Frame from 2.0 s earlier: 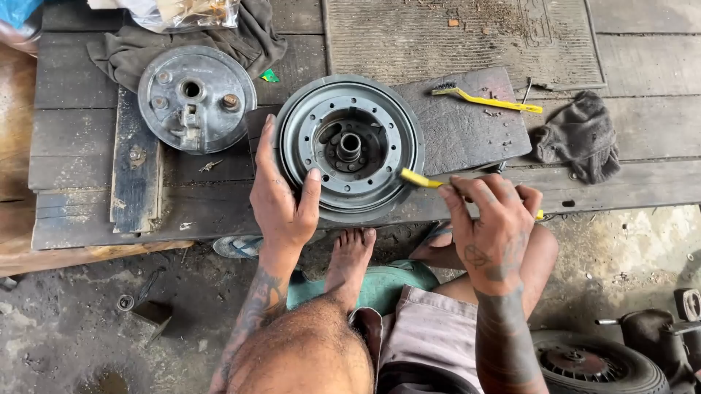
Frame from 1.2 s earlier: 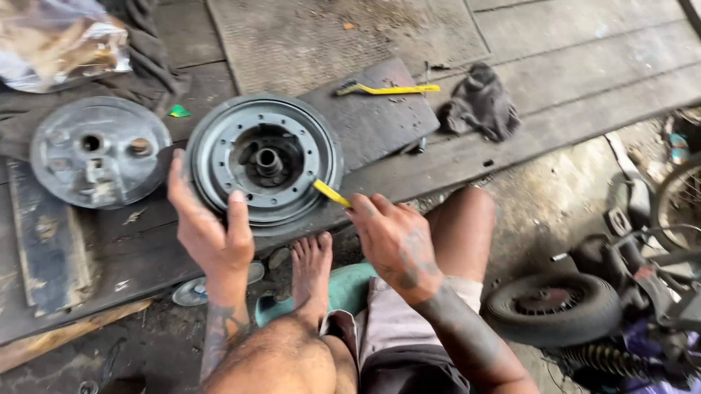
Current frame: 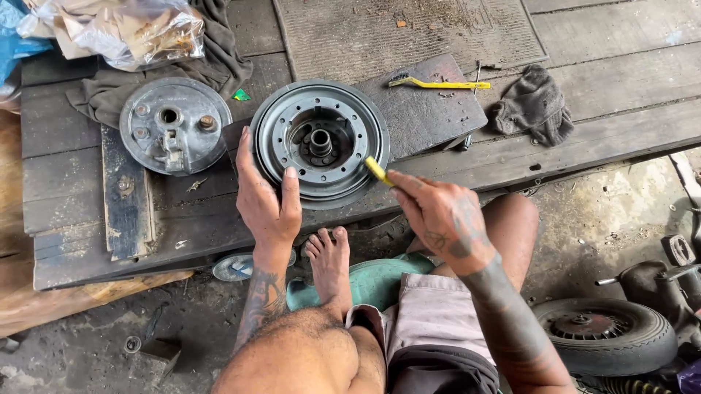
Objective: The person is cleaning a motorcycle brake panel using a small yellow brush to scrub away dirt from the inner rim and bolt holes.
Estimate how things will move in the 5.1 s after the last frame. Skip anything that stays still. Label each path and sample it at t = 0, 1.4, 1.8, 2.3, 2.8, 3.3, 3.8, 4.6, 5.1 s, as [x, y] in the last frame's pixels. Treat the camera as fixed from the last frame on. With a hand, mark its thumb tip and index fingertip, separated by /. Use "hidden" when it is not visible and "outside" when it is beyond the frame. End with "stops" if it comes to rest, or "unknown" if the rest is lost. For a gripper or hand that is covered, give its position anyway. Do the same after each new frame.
yellow-handled scrub brush: [412, 204] [404, 146] [408, 92] [415, 83] [303, 29] [224, 123] [291, 172] [301, 45] [263, 64]
left hand: [290, 169]/[247, 133] [287, 170]/[249, 137] [285, 170]/[246, 137] [286, 169]/[248, 136] [289, 171]/[237, 139] [290, 172]/[205, 149] [305, 207]/[213, 161] [329, 215]/[223, 152] [328, 211]/[224, 138]
right hand: [398, 191]/[387, 177] [388, 171]/[361, 166] [384, 124]/[362, 128] [398, 115]/[384, 124] [311, 75]/[317, 76] [243, 118]/[244, 121] [294, 179]/[289, 182] [290, 74]/[286, 86] [265, 107]/[261, 103]

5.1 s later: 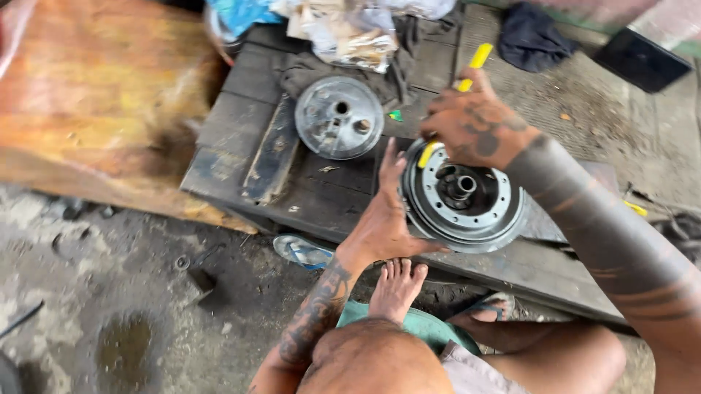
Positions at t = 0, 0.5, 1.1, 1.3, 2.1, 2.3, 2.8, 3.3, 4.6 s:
yellow-handled scrub brush: [453, 106] [475, 103] [548, 242] [543, 273] [534, 228] [483, 238] [548, 255] [442, 179] [561, 203]
right hand: [434, 139]/[432, 134] [457, 137]/[456, 133] [519, 231]/[511, 225] [520, 231]/[511, 225] [499, 239]/[484, 239] [457, 241]/[440, 229] [527, 256]/[504, 255] [421, 178]/[426, 182] [544, 177]/[523, 182]

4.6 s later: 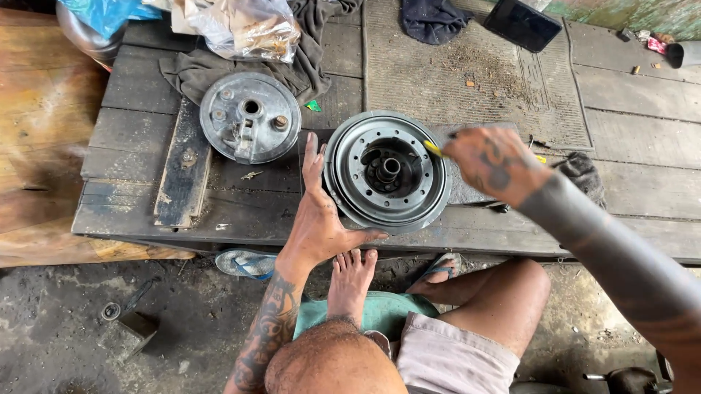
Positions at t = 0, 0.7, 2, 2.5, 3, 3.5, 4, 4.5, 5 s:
yellow-handled scrub brush: [480, 166] [474, 139] [502, 180] [477, 189] [453, 213] [474, 206] [522, 182] [499, 187] [456, 129]
left hand: [387, 237]/[319, 154] [384, 230]/[322, 153] [386, 239]/[320, 161] [385, 238]/[319, 163] [386, 236]/[324, 160] [388, 234]/[333, 158] stops
right hand: [461, 145]/[445, 152] [440, 147]/[435, 138] [469, 188]/[428, 173] [462, 206]/[425, 194] [435, 222]/[404, 204] [450, 210]/[428, 188] [479, 185]/[468, 175] [460, 186]/[464, 186] [428, 135]/[405, 125]

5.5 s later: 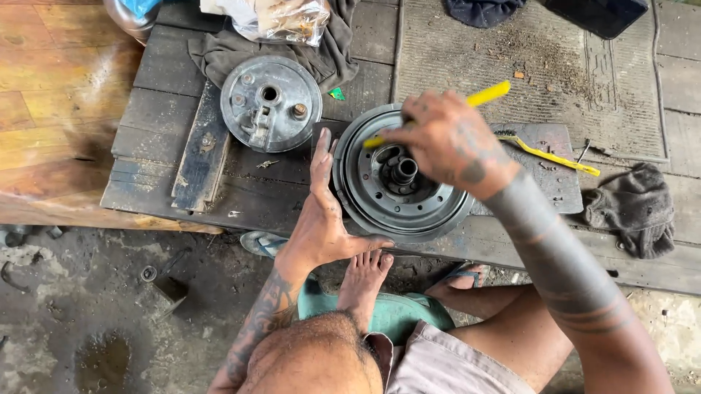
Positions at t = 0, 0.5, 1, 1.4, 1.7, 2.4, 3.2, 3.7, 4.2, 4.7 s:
yellow-handled scrub brush: [436, 116] [428, 79] [418, 82] [546, 214] [546, 162] [476, 103] [501, 120] [378, 136] [574, 176] [472, 252]
right hand: [416, 135]/[388, 132] [412, 118]/[384, 118] [407, 118]/[383, 122] [500, 207]/[473, 197] [501, 150]/[485, 142] [441, 121]/[415, 117] [454, 122]/[444, 124] [371, 187]/[371, 192] [515, 176]/[521, 176] [426, 284]/[429, 224]

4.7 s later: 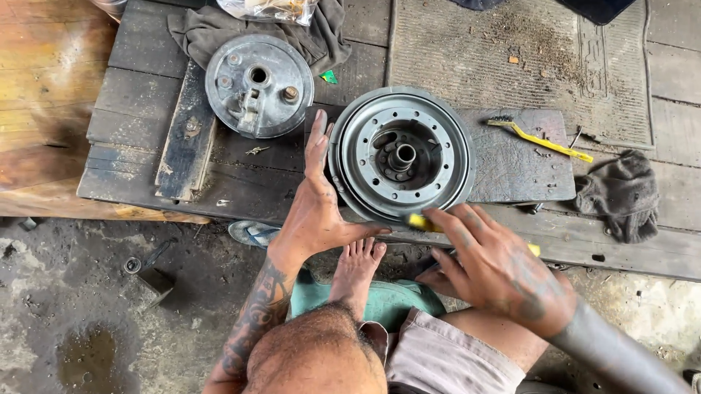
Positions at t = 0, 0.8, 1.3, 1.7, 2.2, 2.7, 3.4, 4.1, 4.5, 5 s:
yellow-handled scrub brush: [473, 235] [559, 176] [550, 173] [529, 188] [519, 206] [510, 221] [459, 258] [502, 240] [484, 249] [497, 246]
right hand: [426, 268]/[429, 207] [521, 175]/[503, 155] [515, 167]/[497, 151] [502, 174]/[490, 157] [496, 184]/[483, 168] [493, 199]/[480, 181] [428, 251]/[417, 226] [469, 220]/[464, 198] [452, 234]/[444, 210] [461, 226]/[456, 204]

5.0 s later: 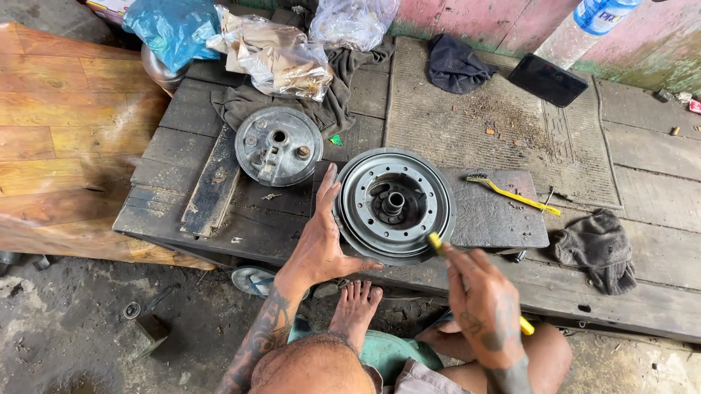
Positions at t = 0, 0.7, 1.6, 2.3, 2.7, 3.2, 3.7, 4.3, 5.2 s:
yellow-handled scrub brush: [480, 283] [467, 288] [475, 285] [469, 288] [473, 287] [474, 288] [481, 283] [489, 277] [486, 276]

